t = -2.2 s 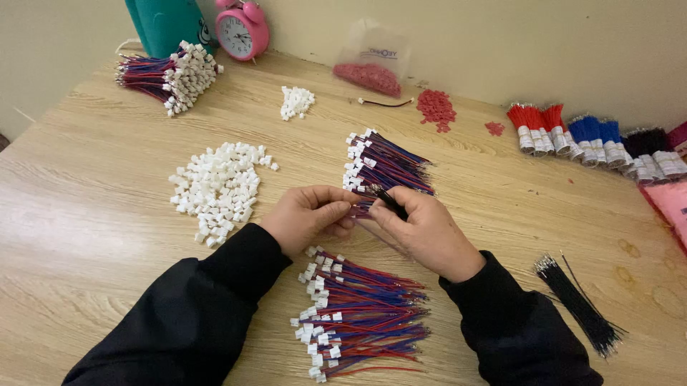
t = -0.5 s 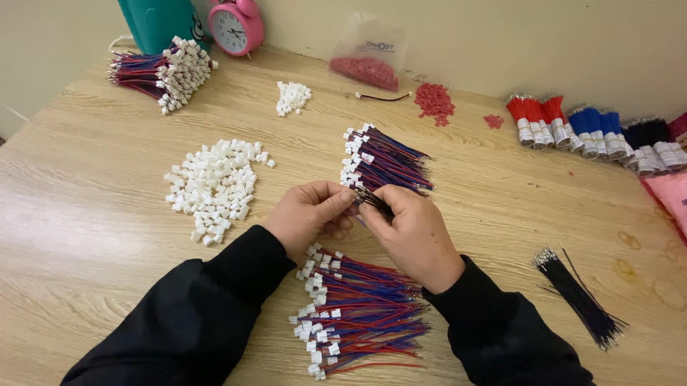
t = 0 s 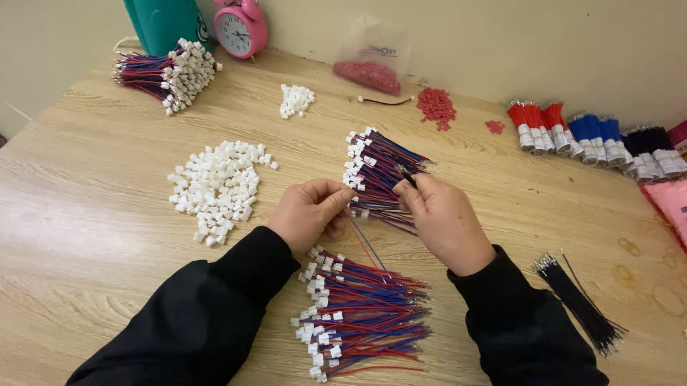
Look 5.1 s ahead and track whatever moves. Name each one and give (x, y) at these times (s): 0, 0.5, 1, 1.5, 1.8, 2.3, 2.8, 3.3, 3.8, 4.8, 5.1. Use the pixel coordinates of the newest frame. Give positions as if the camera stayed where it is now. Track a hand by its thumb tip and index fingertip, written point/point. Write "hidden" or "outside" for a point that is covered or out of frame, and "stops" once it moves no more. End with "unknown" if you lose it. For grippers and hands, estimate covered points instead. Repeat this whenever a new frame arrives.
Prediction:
bunch of black wires: (409, 179) (381, 193) (394, 198) (390, 199) (389, 196) (384, 202) (399, 179) (363, 206) (369, 209) (369, 224) (378, 205)
white connector with colored wires: (367, 244) (373, 216) (370, 215) (365, 206) (364, 205) (363, 205) (376, 207) hidden hidden hidden hidden
white connector with colored wires: hidden (380, 231) (380, 231) (380, 231) (380, 231) (380, 231) (380, 231) (380, 231) (380, 231) (376, 229) (377, 212)
left hand: (350, 193)/(352, 196) (353, 198)/(363, 194) (356, 201)/(362, 198) (348, 199)/(358, 186) (350, 199)/(360, 186) (352, 201)/(362, 190) (354, 199)/(364, 185) (349, 258)/(352, 250) (351, 257)/(353, 251) (347, 266)/(349, 260) (348, 246)/(355, 241)
right hand: (404, 185)/(401, 195) (380, 197)/(377, 208) (377, 202)/(374, 198) (377, 202)/(374, 202) (376, 203)/(375, 201) (372, 204)/(371, 202) (391, 181)/(390, 185) (367, 213)/(369, 218) (373, 213)/(372, 226) (370, 227)/(373, 240) (379, 213)/(379, 220)

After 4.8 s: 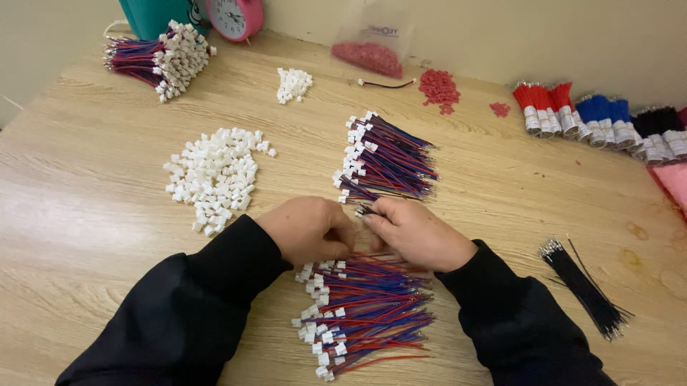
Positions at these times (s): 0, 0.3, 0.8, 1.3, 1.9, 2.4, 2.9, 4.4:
bunch of black wires: (369, 211) (379, 191) (368, 197) (375, 192) (388, 189) (383, 191) (382, 194) (365, 208)
white connector with colored wires: (365, 254) (371, 246) (385, 230) (384, 225) (364, 199) (361, 197) (360, 198) hidden
white connector with colored wires: (376, 217) (376, 198) hidden hidden hidden hidden hidden hidden
left hand: (348, 254)/(350, 247) (348, 233)/(356, 229) (359, 206)/(358, 197) (357, 201)/(357, 195) (347, 193)/(352, 181) (349, 195)/(354, 179) (352, 197)/(357, 181) (328, 242)/(336, 237)
right hand: (371, 214)/(373, 227) (380, 199)/(380, 206) (370, 206)/(368, 214) (370, 199)/(366, 202) (371, 189)/(368, 194) (368, 195)/(373, 200) (366, 198)/(371, 202) (371, 218)/(368, 231)

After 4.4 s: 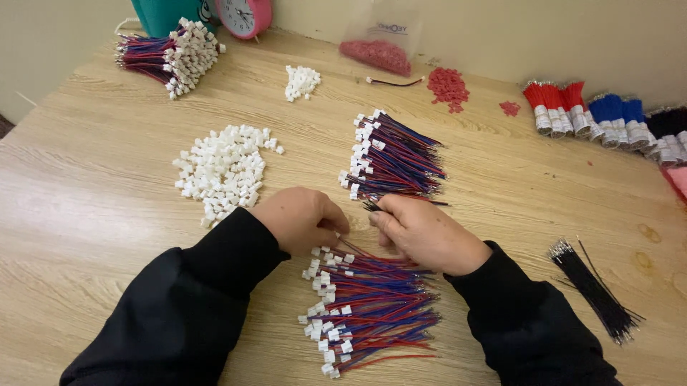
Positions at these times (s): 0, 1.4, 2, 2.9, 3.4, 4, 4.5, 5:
bunch of black wires: (372, 207) (397, 189) (397, 188) (398, 172) (369, 198) (369, 197) (375, 196) (392, 194)
white connector with colored wires: (366, 253) (385, 219) (372, 198) (379, 202) hidden hidden hidden hidden
white connector with colored wires: hidden hidden hidden hidden (365, 248) (370, 232) (375, 239) (376, 236)
left hand: (335, 240)/(343, 236) (356, 193)/(359, 184) (357, 195)/(363, 178) (346, 196)/(355, 180) (334, 239)/(333, 228) (340, 224)/(343, 218) (344, 232)/(346, 221) (344, 234)/(349, 219)
right hand: (378, 217)/(375, 229) (378, 195)/(376, 195) (381, 192)/(379, 195) (397, 173)/(390, 168) (371, 205)/(374, 205) (375, 202)/(370, 207) (378, 203)/(374, 206) (377, 204)/(374, 200)

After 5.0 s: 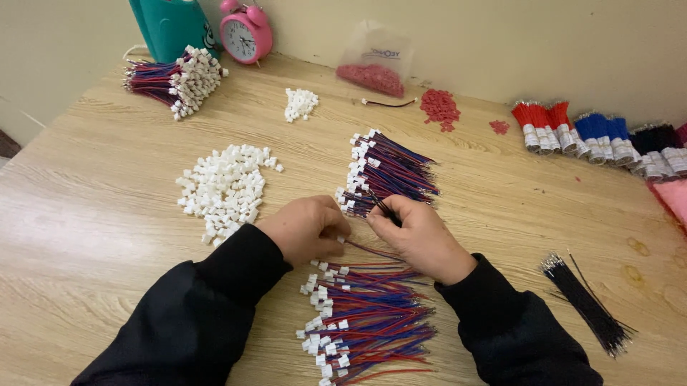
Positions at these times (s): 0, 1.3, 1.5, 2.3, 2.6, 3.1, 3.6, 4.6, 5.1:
bunch of black wires: (386, 210) (389, 211) (389, 211) (380, 214) (381, 215) (380, 217) (376, 199) (360, 218) (383, 214)
white connector with colored wires: (372, 251) (371, 253) (373, 244) (363, 221) (363, 220) (364, 224) (365, 216) hidden hidden
left hand: (341, 249)/(346, 235) (347, 246)/(347, 238) (349, 236)/(348, 229) (350, 215)/(356, 209) (351, 214)/(356, 209) (357, 216)/(360, 213) (352, 228)/(356, 203) (350, 226)/(353, 219) (351, 221)/(358, 213)
right hand: (373, 220)/(370, 216) (373, 214)/(370, 213) (374, 216)/(371, 214) (371, 219)/(370, 219) (370, 221)/(371, 220) (370, 218)/(368, 218) (373, 202)/(367, 204) (369, 218)/(364, 228) (368, 217)/(366, 216)

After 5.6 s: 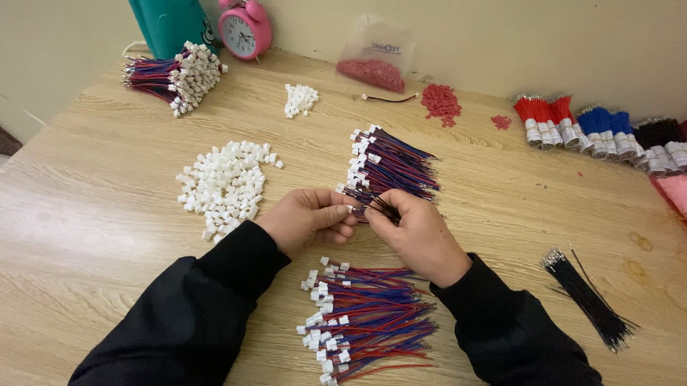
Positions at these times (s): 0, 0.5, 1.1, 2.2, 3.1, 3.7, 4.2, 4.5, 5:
bunch of black wires: (385, 210) (382, 213) (395, 185) (359, 207) (391, 203) (392, 206) (388, 209) (386, 211) (392, 188)
white connector with colored wires: hidden hidden hidden (375, 238) (361, 208) (361, 207) (361, 210) (362, 212) (368, 204)
left hand: (349, 210)/(355, 207) (352, 212)/(358, 210) (350, 215)/(354, 181) (352, 213)/(353, 206) (341, 201)/(347, 187) (343, 202)/(349, 186) (346, 205)/(352, 189) (352, 207)/(355, 192) (347, 204)/(353, 185)
right hand: (371, 214)/(369, 212) (367, 215)/(369, 215) (387, 184)/(379, 184) (364, 210)/(362, 216) (372, 204)/(370, 205) (371, 206)/(369, 208) (370, 209)/(370, 209) (368, 210)/(370, 211) (385, 184)/(377, 183)

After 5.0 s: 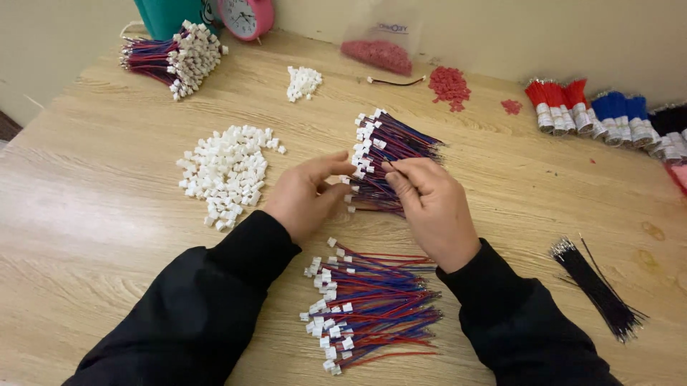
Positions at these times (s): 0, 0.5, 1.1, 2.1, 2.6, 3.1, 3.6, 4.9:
bunch of black wires: (398, 172) (375, 189) (378, 188) (384, 187) (381, 188) (393, 199) (387, 186) hidden
white connector with colored wires: (369, 258) (370, 257) (368, 245) (362, 227) (371, 228) (370, 228) (382, 232) (373, 207)
left hand: (351, 189)/(358, 170) (333, 243)/(340, 238) (335, 214)/(344, 209) (333, 172)/(341, 164) (351, 186)/(353, 180) (351, 179)/(355, 175) (369, 193)/(371, 188) (354, 172)/(355, 186)
right hand: (391, 168)/(383, 166) (376, 194)/(373, 199) (375, 192)/(366, 192) (379, 194)/(373, 193) (375, 192)/(368, 192) (388, 183)/(386, 184) (375, 195)/(375, 197) (379, 188)/(376, 188)

